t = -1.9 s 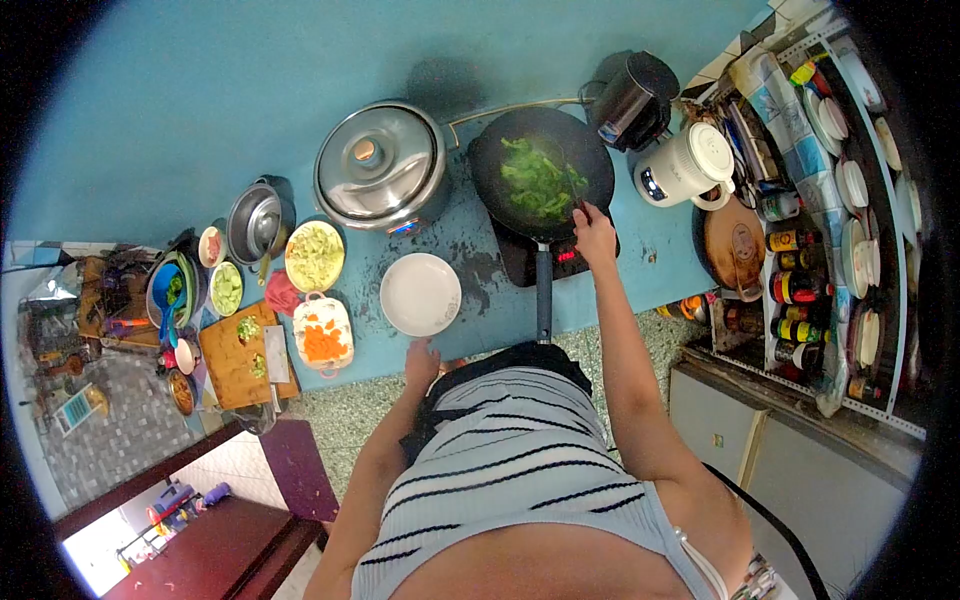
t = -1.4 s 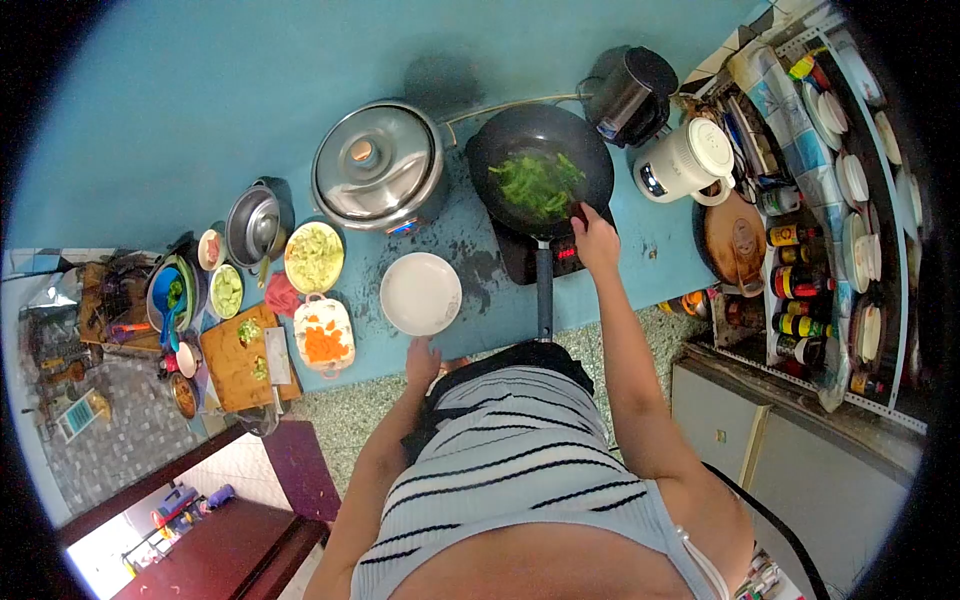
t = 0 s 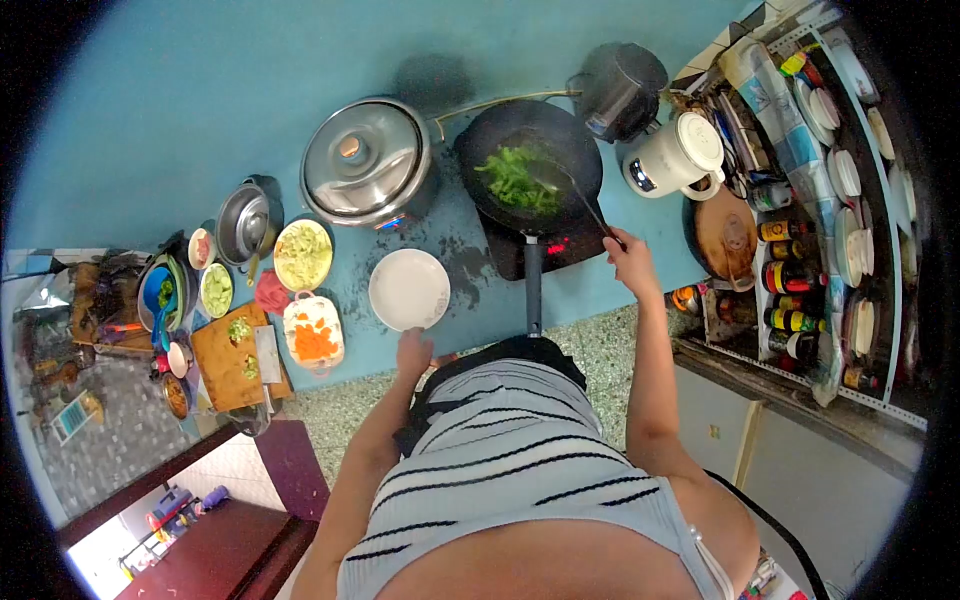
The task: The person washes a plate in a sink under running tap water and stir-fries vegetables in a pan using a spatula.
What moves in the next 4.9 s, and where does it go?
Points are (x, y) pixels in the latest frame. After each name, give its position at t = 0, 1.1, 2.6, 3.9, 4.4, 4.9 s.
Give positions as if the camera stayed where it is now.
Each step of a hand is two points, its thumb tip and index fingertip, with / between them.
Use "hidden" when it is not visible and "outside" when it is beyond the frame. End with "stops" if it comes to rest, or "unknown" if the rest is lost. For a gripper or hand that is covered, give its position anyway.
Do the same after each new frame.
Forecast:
metal spatula with dark handle: (578, 192) (556, 195) (560, 179) (550, 202) (571, 201) (575, 187)
left hand: (428, 342)/(422, 331) (427, 343)/(419, 333) (508, 306)/(493, 283) (533, 288)/(534, 299) (522, 289)/(526, 291) (538, 297)/(537, 288)
right hand: (608, 240)/(611, 236) (571, 234)/(580, 225) (560, 207)/(570, 197) (571, 252)/(574, 228) (578, 252)/(589, 236) (584, 230)/(594, 218)

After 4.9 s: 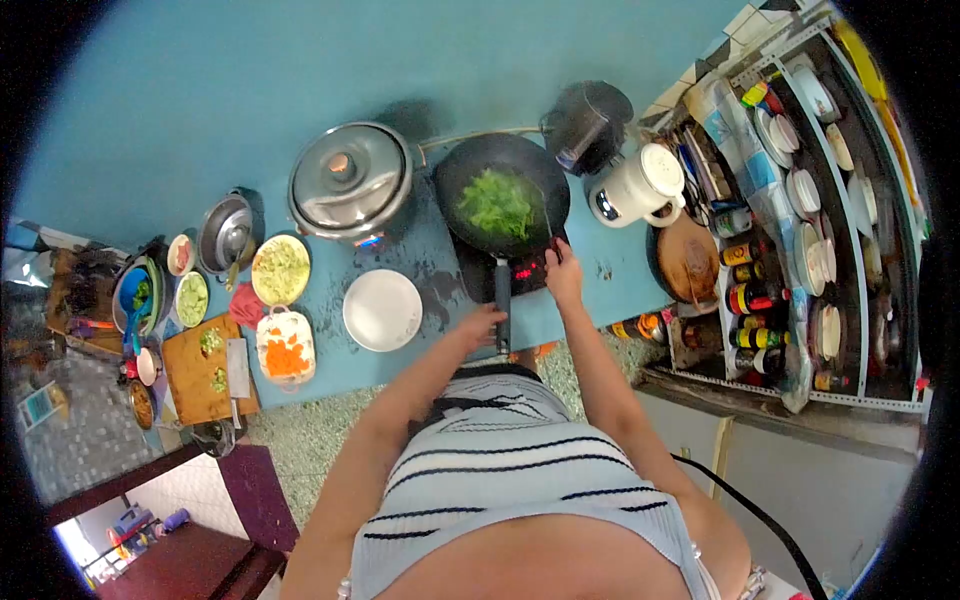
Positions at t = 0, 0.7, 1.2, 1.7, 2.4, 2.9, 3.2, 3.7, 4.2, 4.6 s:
metal spatula with dark handle: (545, 213) (533, 224) (532, 234) (527, 234) (543, 221) (529, 226) (537, 218) (525, 212) (516, 219) (516, 215)
right hand: (552, 253)/(561, 242) (541, 268)/(551, 251) (543, 272)/(551, 258) (541, 271)/(548, 256) (554, 263)/(559, 254) (543, 258)/(548, 247) (543, 251)/(550, 242) (530, 243)/(536, 230) (525, 246)/(532, 231) (534, 247)/(539, 235)

